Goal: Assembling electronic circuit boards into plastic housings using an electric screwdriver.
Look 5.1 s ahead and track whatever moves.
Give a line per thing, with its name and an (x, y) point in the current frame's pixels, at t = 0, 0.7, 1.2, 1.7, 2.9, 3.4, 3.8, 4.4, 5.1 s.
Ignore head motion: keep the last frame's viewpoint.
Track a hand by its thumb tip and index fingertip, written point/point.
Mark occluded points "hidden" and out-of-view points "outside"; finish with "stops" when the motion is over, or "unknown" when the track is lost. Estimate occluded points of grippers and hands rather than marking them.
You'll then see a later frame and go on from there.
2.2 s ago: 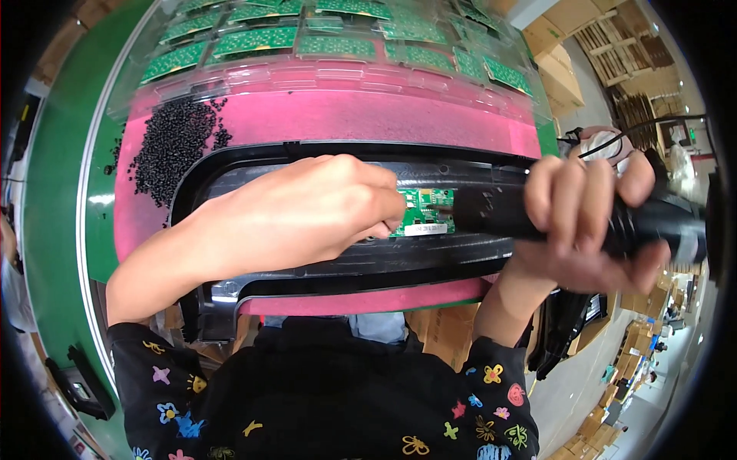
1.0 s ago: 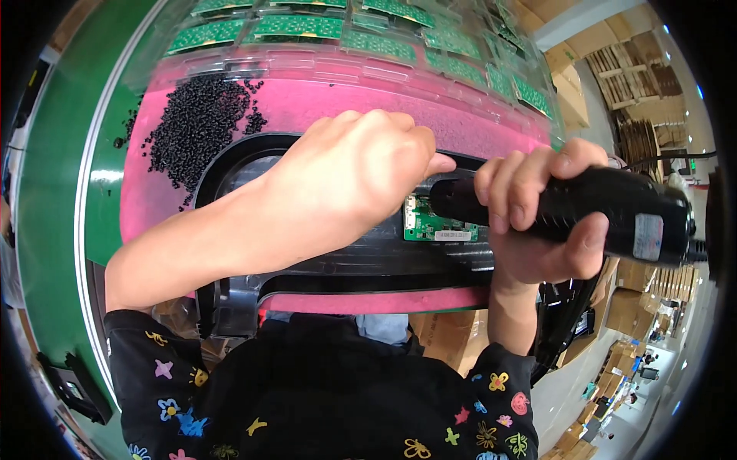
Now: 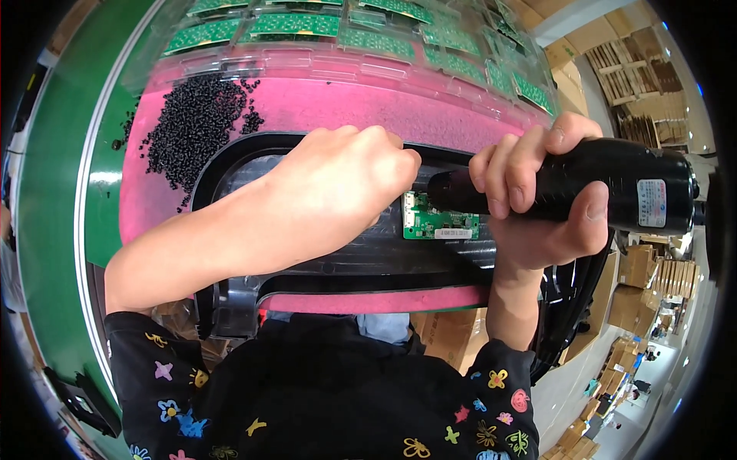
black electric screwdriver: (553, 187) (546, 157) (535, 125) (589, 212) (566, 253) (529, 264) (515, 225) (586, 279) (608, 257)
left hand: (388, 188)/(380, 176) (390, 159)/(395, 137) (396, 170)/(395, 156) (395, 195)/(399, 178) (439, 183)/(408, 171) (413, 194)/(417, 182) (399, 211)/(402, 194) (396, 234)/(392, 215) (375, 232)/(412, 191)
right hand: (619, 194)/(555, 128) (517, 208)/(495, 112) (516, 145)/(482, 95) (591, 228)/(577, 162) (523, 281)/(561, 212) (416, 297)/(472, 236) (433, 258)/(466, 215) (590, 326)/(598, 243) (620, 256)/(622, 216)

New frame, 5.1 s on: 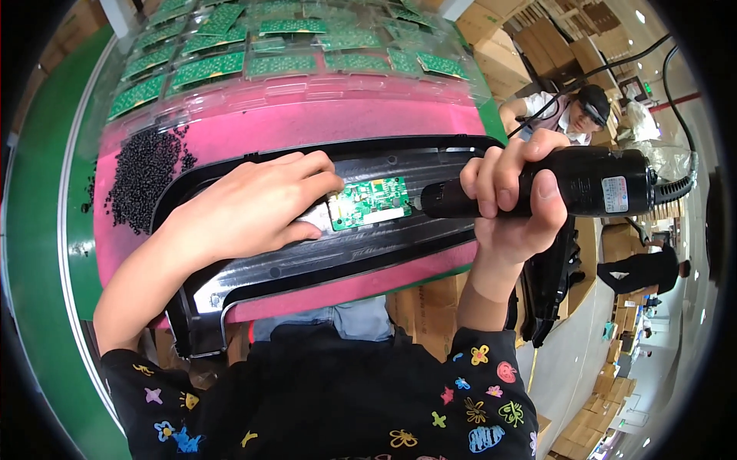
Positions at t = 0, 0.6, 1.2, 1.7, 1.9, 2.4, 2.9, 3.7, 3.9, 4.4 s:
black electric screwdriver: (541, 187) (512, 158) (463, 124) (459, 108) stops
black plastic housing: (340, 230) (340, 230) (340, 230) (340, 230) (343, 194) (334, 213) (354, 225) hidden hidden hidden
green circuit board: (368, 202) (368, 202) (368, 202) (368, 202) (369, 182) (352, 210) (365, 198) hidden hidden hidden
black plastic housing: hidden hidden hidden hidden hidden hidden hidden (569, 307) (569, 307) (500, 278)
left hand: (311, 233)/(333, 187) (302, 236)/(330, 189) (310, 232)/(331, 189) (309, 162)/(324, 117) (252, 163)/(264, 130) (231, 173)/(252, 143) (184, 209)/(181, 188) (31, 277)/(35, 264) (27, 223)/(31, 208) (353, 445)/(320, 430)
right hand: (543, 178)/(535, 140) (467, 160)/(474, 138) (447, 144)/(450, 126) (540, 122)/(530, 101) (628, 381)/(629, 362) (622, 410)/(642, 415) unknown

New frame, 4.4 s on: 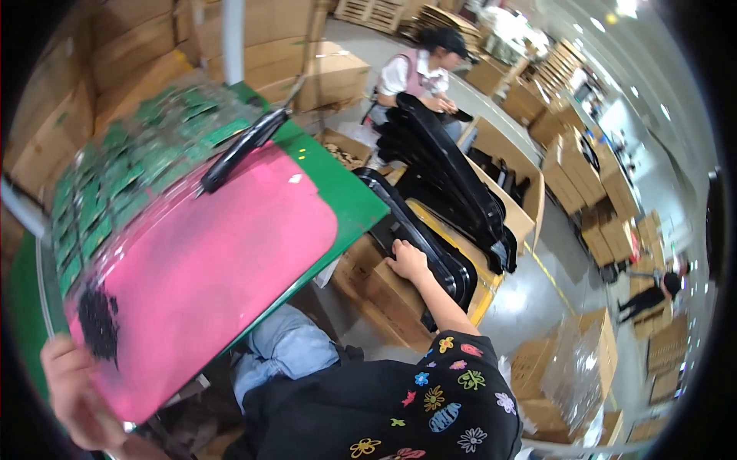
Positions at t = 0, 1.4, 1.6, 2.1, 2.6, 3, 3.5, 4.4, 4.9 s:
black plastic housing: (415, 244) (217, 282) (208, 281) (219, 297) stops
green circuit board: (227, 132) (227, 132) (230, 127) (177, 203) (172, 214) (204, 258) (212, 269) (210, 267) (197, 269)
left hand: (138, 383)/(122, 372) (147, 291)/(136, 286) (135, 292)/(127, 287) (129, 264)/(120, 218) (156, 262)/(143, 205) (191, 294)/(184, 248) (200, 307)/(192, 265) (206, 303)/(194, 261) (101, 294)/(99, 277)
right hand: (387, 259)/(396, 250) (234, 130)/(219, 120) (239, 131)/(219, 116) (160, 186)/(149, 176) (212, 217)/(193, 166) (245, 257)/(224, 218) (255, 265)/(231, 233) (260, 261)/(233, 231) (305, 112)/(299, 92)

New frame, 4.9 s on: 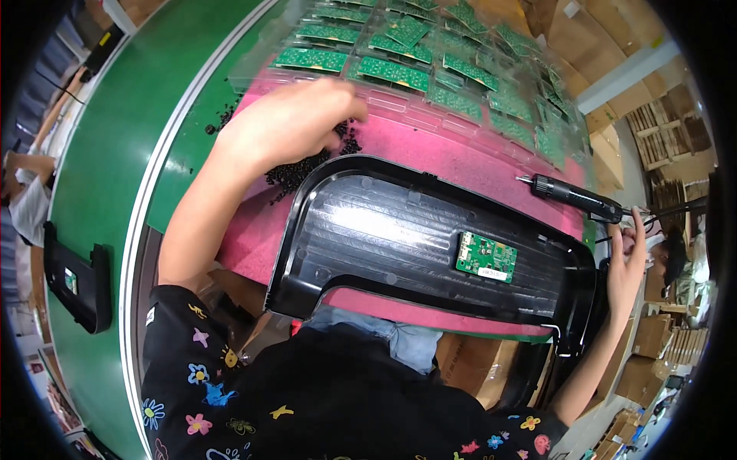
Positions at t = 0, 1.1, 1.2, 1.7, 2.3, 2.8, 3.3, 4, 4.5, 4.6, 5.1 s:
black electric screwdriver: (576, 198) (611, 249) (615, 271) (606, 291) (607, 331) (593, 329) (599, 317) (606, 263) (603, 275) (598, 303) (589, 328)
left hand: (347, 130)/(365, 116) (515, 237)/(537, 230) (522, 248)/(539, 238) (489, 266)/(513, 247) (481, 246)/(492, 237) (468, 258)/(478, 246) (461, 246)/(469, 236) (425, 253)/(427, 254) (443, 259)/(439, 249) (459, 264)/(463, 250) (472, 267)/(475, 247)
right hand: (619, 234)/(628, 214) (684, 269)/(666, 222) (688, 296)/(677, 245) (683, 327)/(674, 274) (654, 409)/(674, 335) (638, 418)/(662, 331) (645, 397)/(661, 308) (654, 275)/(616, 228) (659, 309)/(633, 244) (662, 359)/(660, 291) (638, 416)/(657, 341)

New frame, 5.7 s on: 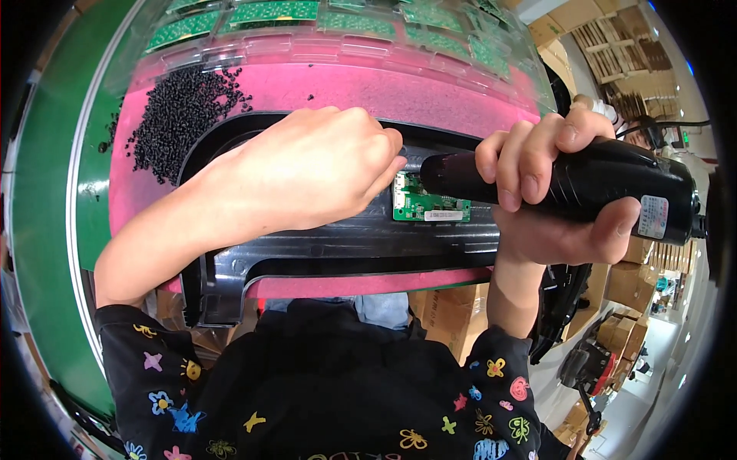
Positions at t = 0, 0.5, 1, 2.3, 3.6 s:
black electric screwdriver: (558, 181) (534, 137) (574, 237) (538, 226) (592, 229)
left hand: (385, 165)/(359, 158) (382, 169)/(374, 150) (411, 189)/(415, 166) (388, 181)/(381, 159) (389, 140)/(390, 85)
right hand: (648, 243)/(569, 132) (607, 139)/(497, 82) (666, 359)/(673, 254) (588, 376)/(533, 197) (651, 272)/(605, 187)

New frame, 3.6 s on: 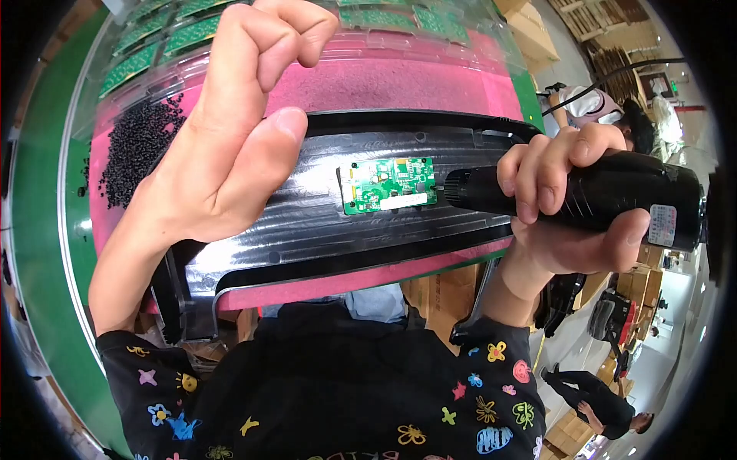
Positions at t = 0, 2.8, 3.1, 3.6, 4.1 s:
black electric screwdriver: (570, 193) (470, 66) stops
black plastic housing: hidden (624, 216) (476, 175) (340, 205) (343, 206)
right hand: (656, 240)/(581, 138) (624, 240)/(632, 242) (567, 247)/(574, 246) (364, 66)/(362, 24) outside

